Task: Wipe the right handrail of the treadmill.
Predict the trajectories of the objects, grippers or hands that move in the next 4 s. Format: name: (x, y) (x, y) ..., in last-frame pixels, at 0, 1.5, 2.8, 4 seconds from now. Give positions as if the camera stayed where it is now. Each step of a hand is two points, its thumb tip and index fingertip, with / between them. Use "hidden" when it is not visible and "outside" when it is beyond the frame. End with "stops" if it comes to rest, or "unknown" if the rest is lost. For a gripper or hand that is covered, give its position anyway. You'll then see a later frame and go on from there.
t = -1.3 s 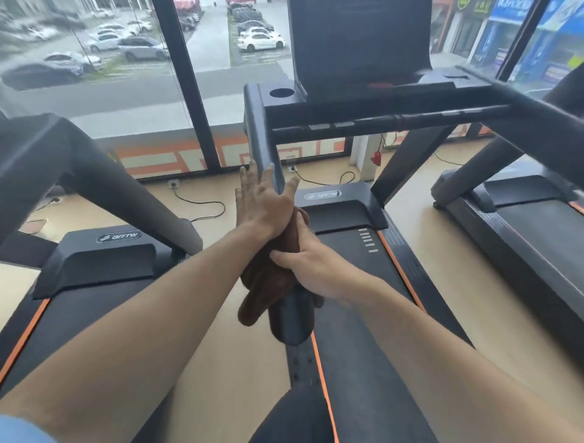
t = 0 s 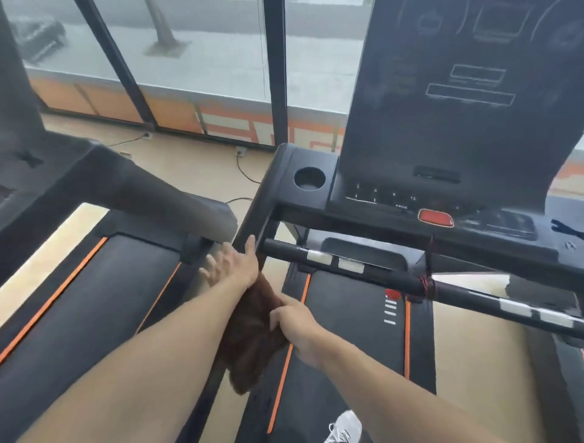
brown cleaning cloth: (253, 331) (283, 249) (281, 270) (288, 266)
left hand: (249, 236)/(224, 246) (238, 214)/(236, 233) (238, 215)/(236, 233) (285, 237)/(272, 249)
right hand: (276, 333)/(253, 315) (279, 252)/(293, 245) (295, 254)/(286, 248) (301, 260)/(292, 239)

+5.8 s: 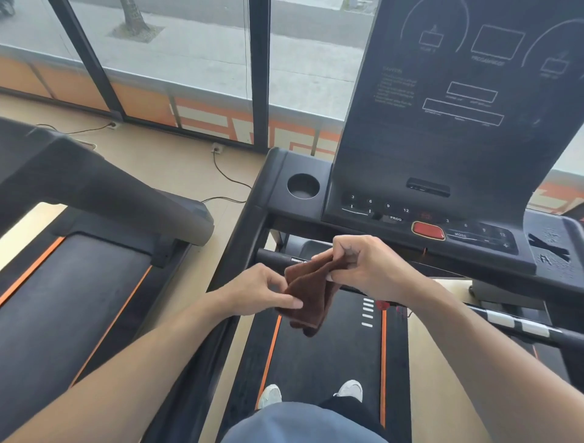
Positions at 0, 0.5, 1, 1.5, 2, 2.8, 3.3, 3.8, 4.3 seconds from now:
brown cleaning cloth: (310, 292) (299, 284) (288, 284) (276, 261) (286, 276) (381, 299) (325, 281) (276, 273) (289, 274)
left hand: (302, 302)/(285, 307) (289, 255)/(287, 260) (282, 243)/(282, 236) (255, 204)/(239, 211) (259, 202)/(234, 207) (267, 230)/(227, 223) (267, 226)/(235, 240) (247, 223)/(230, 234) (279, 241)/(266, 224)
right hand: (330, 276)/(346, 268) (337, 268)/(351, 267) (310, 264)/(332, 256) (271, 289)/(281, 240) (267, 279)/(272, 265) (383, 305)/(378, 278) (326, 286)/(328, 269) (273, 273)/(274, 257) (294, 278)/(296, 256)

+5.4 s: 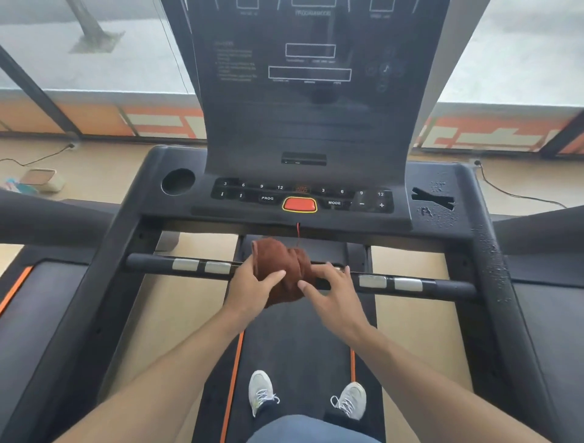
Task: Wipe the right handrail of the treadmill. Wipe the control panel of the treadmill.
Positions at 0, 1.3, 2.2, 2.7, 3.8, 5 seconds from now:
brown cleaning cloth: (281, 269) (303, 280) (320, 279) (424, 291) (416, 297) (480, 276)
left hand: (286, 271)/(276, 257) (297, 264)/(294, 272) (298, 252)/(307, 251) (309, 246)/(294, 260) (306, 251)/(295, 260) (467, 237)/(475, 273)
right hand: (301, 279)/(302, 269) (298, 286)/(300, 264) (313, 295)/(321, 270) (430, 303)/(428, 281) (434, 312)/(428, 268) (507, 263)/(520, 260)

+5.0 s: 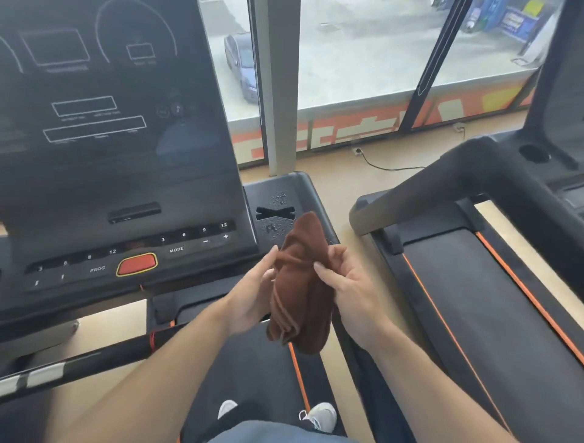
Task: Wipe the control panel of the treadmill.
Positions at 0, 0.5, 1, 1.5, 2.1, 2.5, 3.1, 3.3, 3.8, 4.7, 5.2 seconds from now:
brown cleaning cloth: (301, 285) (308, 249) (290, 208) (275, 197) (282, 217) (307, 221) (296, 208) (291, 203) (272, 208) (331, 238) (316, 243)
left hand: (283, 252)/(308, 278) (295, 202)/(285, 200) (259, 210)/(268, 190) (240, 178)/(254, 167) (271, 211)/(270, 198) (310, 228)/(305, 216) (310, 179)/(304, 173) (287, 157)/(288, 156) (234, 167)/(248, 179) (335, 234)/(342, 231) (327, 206)/(329, 204)
right hand: (313, 267)/(321, 261) (330, 221)/(336, 213) (280, 219)/(288, 196) (258, 182)/(265, 169) (271, 240)/(267, 218) (304, 257)/(312, 234) (290, 207)/(304, 185) (284, 188)/(297, 169) (248, 180)/(250, 179) (308, 266)/(329, 251) (300, 252)/(339, 226)

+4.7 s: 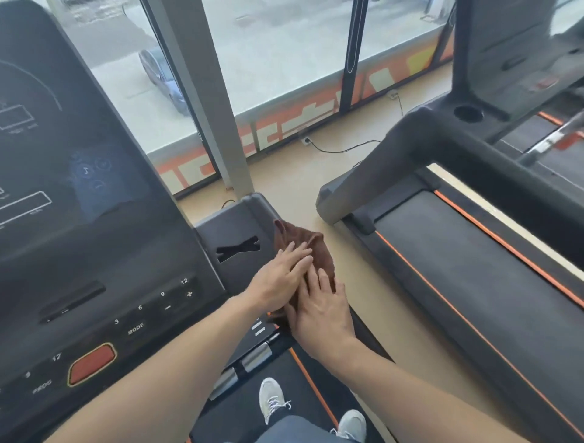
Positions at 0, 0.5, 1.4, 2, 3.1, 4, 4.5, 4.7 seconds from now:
brown cleaning cloth: (304, 260) (291, 267) (370, 384) (392, 419) (350, 360) outside outside outside
left hand: (307, 257)/(313, 248) (290, 227)/(293, 221) (349, 307)/(331, 280) (300, 353)/(282, 307) (301, 364)/(290, 304) outside outside/(400, 435) (385, 418)/(372, 384)
right hand: (288, 300)/(306, 273) (277, 282)/(309, 241) (370, 422)/(386, 330) (388, 422)/(407, 348) (339, 368)/(366, 314) outside outside outside/(445, 403)

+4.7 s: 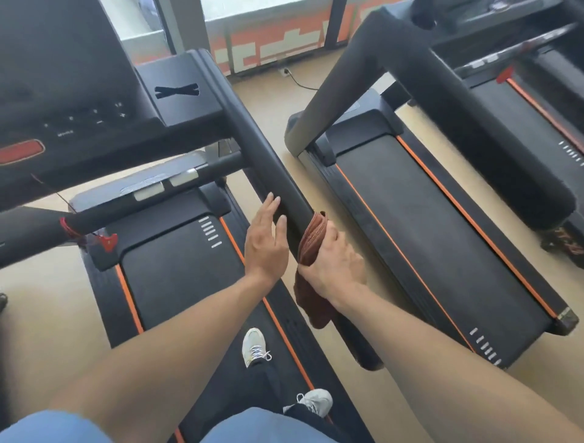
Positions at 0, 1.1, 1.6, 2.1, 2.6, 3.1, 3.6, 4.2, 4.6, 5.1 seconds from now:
brown cleaning cloth: (312, 267) (261, 189) (314, 261) (361, 328) (383, 344) (420, 313) (446, 234) (499, 217) (518, 196) (558, 197)
left hand: (280, 218)/(277, 198) (253, 240)/(253, 230) (314, 295)/(313, 295) (351, 358)/(352, 348) (394, 325)/(395, 296) (425, 281)/(407, 285) (438, 222)/(449, 217) (492, 213)/(496, 207) (513, 176)/(510, 166) (544, 161)/(538, 155)
right hand: (298, 260)/(332, 220) (254, 219)/(237, 185) (312, 286)/(303, 240) (352, 355)/(376, 294) (369, 372)/(383, 320) (428, 320)/(426, 301) (466, 235)/(449, 224) (514, 217)/(502, 217) (534, 188)/(540, 181) (574, 157)/(567, 152)

